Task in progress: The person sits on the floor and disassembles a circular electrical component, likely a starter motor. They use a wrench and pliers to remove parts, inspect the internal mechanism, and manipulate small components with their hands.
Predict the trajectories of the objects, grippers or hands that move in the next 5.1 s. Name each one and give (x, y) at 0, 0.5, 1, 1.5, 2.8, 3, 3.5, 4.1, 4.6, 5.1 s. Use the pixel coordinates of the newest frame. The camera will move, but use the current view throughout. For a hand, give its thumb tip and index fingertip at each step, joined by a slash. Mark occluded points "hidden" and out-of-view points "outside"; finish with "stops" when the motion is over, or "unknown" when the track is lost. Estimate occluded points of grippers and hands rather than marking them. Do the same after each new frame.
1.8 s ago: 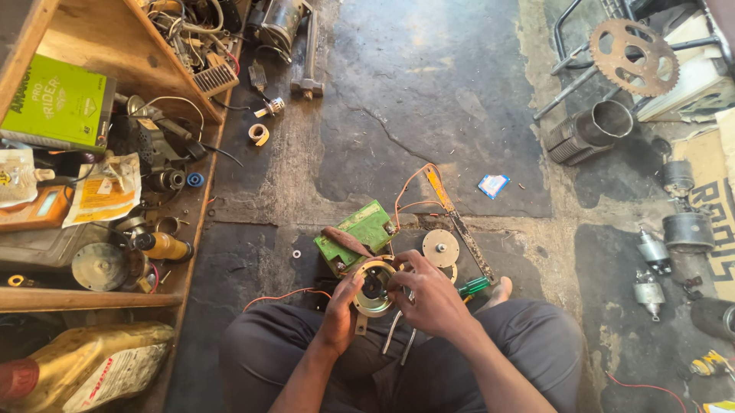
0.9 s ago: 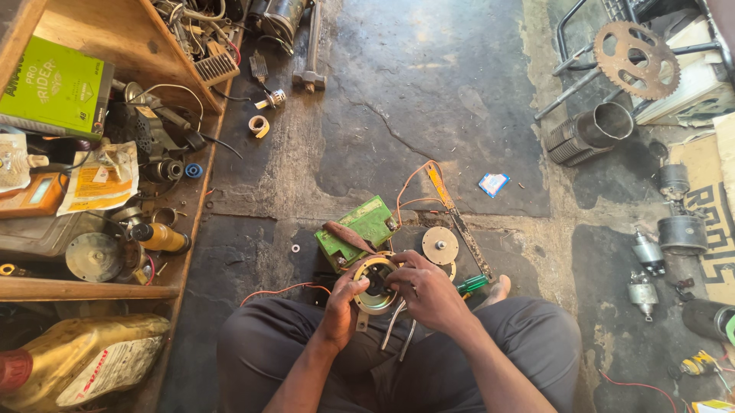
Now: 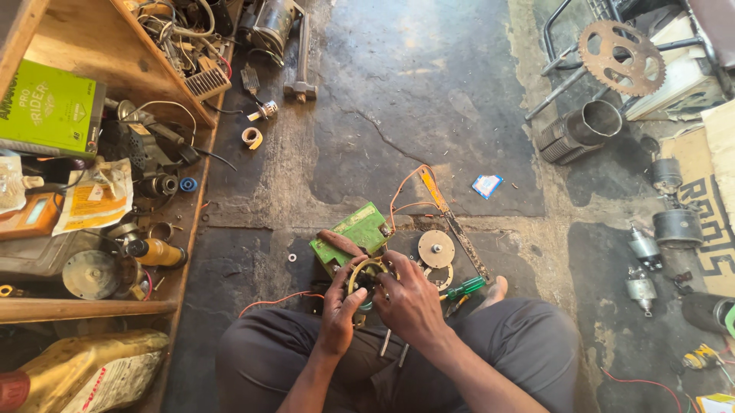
left hand: (362, 293)/(365, 259) (361, 293)/(363, 260) (358, 288)/(363, 259) (358, 285)/(362, 259) (351, 280)/(359, 259) (353, 281)/(359, 259) (356, 284)/(362, 260) (355, 286)/(360, 260) (345, 280)/(352, 258) (359, 285)/(361, 259)
right hand: (376, 291)/(378, 275) (374, 287)/(376, 271) (374, 287)/(377, 268) (378, 287)/(375, 271) (377, 283)/(379, 271) (376, 283)/(374, 272) (374, 290)/(372, 269) (374, 291)/(369, 268) (427, 246)/(427, 233) (379, 290)/(378, 259)

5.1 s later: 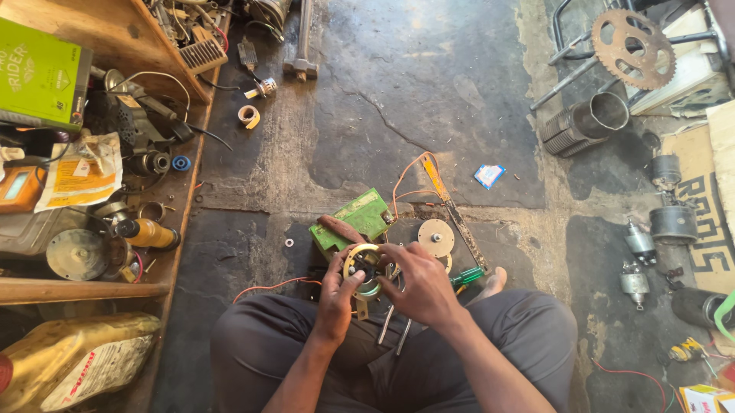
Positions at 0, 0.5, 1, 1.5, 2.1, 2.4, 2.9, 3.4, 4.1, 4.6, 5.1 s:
left hand: (360, 274)/(363, 248) (368, 281)/(369, 250) (365, 277)/(364, 248) (360, 274)/(360, 246) (361, 275)/(359, 246) (361, 276)/(361, 246) (360, 275)/(360, 246) (361, 277)/(360, 245) (359, 277)/(358, 245) (372, 280)/(364, 247) (376, 282)/(361, 248)
right hand: (381, 280)/(381, 248) (382, 275)/(381, 253) (388, 275)/(390, 255) (380, 277)/(384, 266) (381, 277)/(377, 266) (378, 280)/(379, 268) (380, 281)/(382, 269) (374, 280)/(378, 268) (380, 276)/(374, 256) (394, 258)/(400, 237) (390, 273)/(400, 253)

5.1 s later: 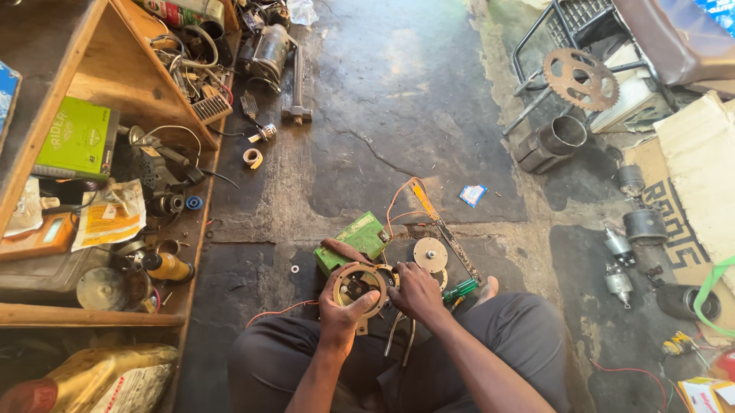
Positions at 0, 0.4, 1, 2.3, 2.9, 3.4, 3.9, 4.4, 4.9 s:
metal pliers: (402, 325) (409, 332) (422, 346) (494, 224) (476, 230) (474, 226) (481, 222) (487, 235) (487, 235)
left hand: (376, 294)/(360, 264) (376, 296)/(359, 268) (374, 295)/(359, 271) (369, 283)/(361, 265) (360, 279)/(352, 261) (359, 278)/(353, 261) stops
right hand: (389, 289)/(397, 269) (395, 291)/(406, 269) (397, 302)/(417, 276) (482, 242)/(477, 235) (484, 260)/(479, 258) (466, 255)/(470, 250) (472, 244)/(470, 240) (470, 242)/(470, 240) (430, 276)/(429, 274)

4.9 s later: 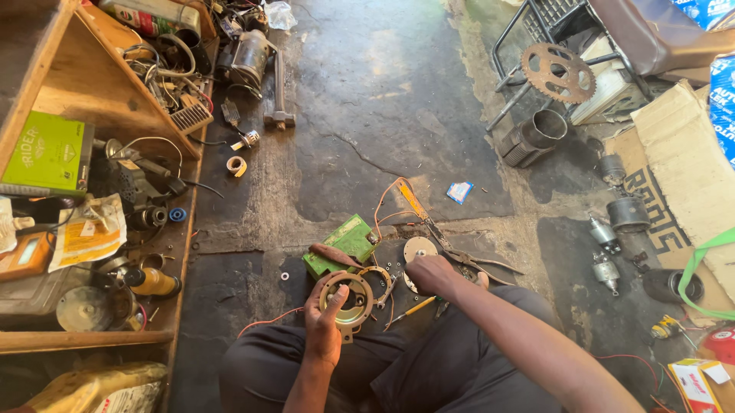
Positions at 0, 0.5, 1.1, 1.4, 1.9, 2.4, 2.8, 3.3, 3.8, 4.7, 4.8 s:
round metal diaphragm disc: (420, 250) (420, 250) (420, 250) (420, 250) (412, 251) (418, 242) (430, 247) (436, 249) (442, 253) stops
brown gasket ring: (376, 285) (376, 285) (376, 285) (376, 285) (376, 285) (376, 285) (376, 285) (376, 285) (372, 286) (423, 272) (424, 272)
right hand: (422, 284)/(421, 281) (416, 293)/(413, 290) (405, 259)/(399, 257) (424, 234)/(415, 224) (414, 271)/(412, 227) (417, 258)/(429, 221) (426, 266)/(441, 227) (409, 258)/(404, 241) (394, 277)/(377, 258) (429, 256)/(429, 253) (433, 253)/(433, 251)

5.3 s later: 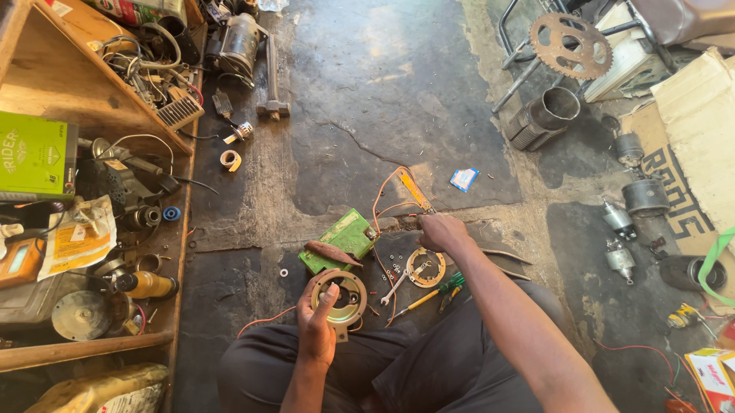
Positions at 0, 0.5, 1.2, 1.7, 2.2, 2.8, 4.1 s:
round brass horn housing: (339, 298) (354, 301) (363, 295) (364, 295) (364, 294) (364, 294) (321, 287)
left hand: (334, 288)/(335, 272) (350, 302)/(351, 278) (359, 318)/(356, 275) (362, 326)/(355, 275) (363, 323)/(356, 273) (360, 324)/(357, 274) (315, 315)/(319, 267)
right hand: (420, 243)/(425, 230) (402, 239)/(405, 217) (384, 285)/(378, 270) (383, 286)/(376, 269) (383, 285)/(377, 270) (384, 286)/(376, 272) (428, 224)/(427, 217)

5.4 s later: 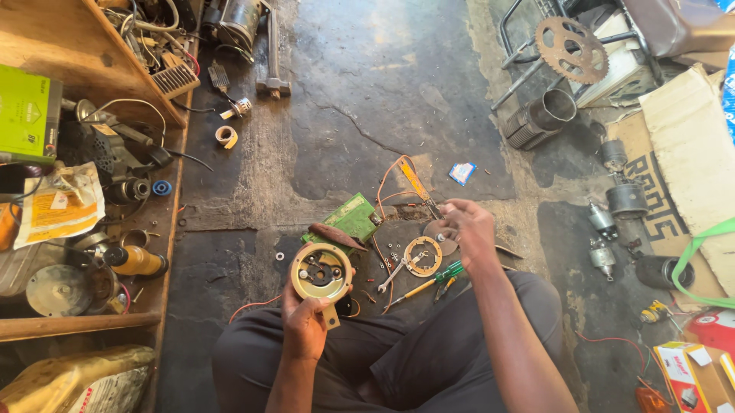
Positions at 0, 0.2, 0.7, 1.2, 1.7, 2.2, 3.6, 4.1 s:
round brass horn housing: (320, 273) (313, 274) (324, 280) (360, 286) (362, 285) (375, 295) (378, 312) (378, 313)
orange and black hacksaw blade: (432, 206) (432, 206) (432, 206) (433, 204) (473, 175) (638, 207) (501, 287) (504, 290)
left hand: (321, 302)/(313, 246) (317, 299)/(304, 245) (326, 299)/(314, 256) (362, 303)/(359, 263) (359, 303)/(361, 261) (372, 313)/(373, 259) (341, 282)/(384, 280) (342, 280)/(387, 281)
right hand: (452, 206)/(450, 201) (519, 196)/(517, 189) (452, 193)/(457, 185) (424, 208)/(439, 194) (462, 179)/(474, 177) (611, 196)/(620, 184) (448, 306)/(437, 292) (436, 307)/(427, 295)

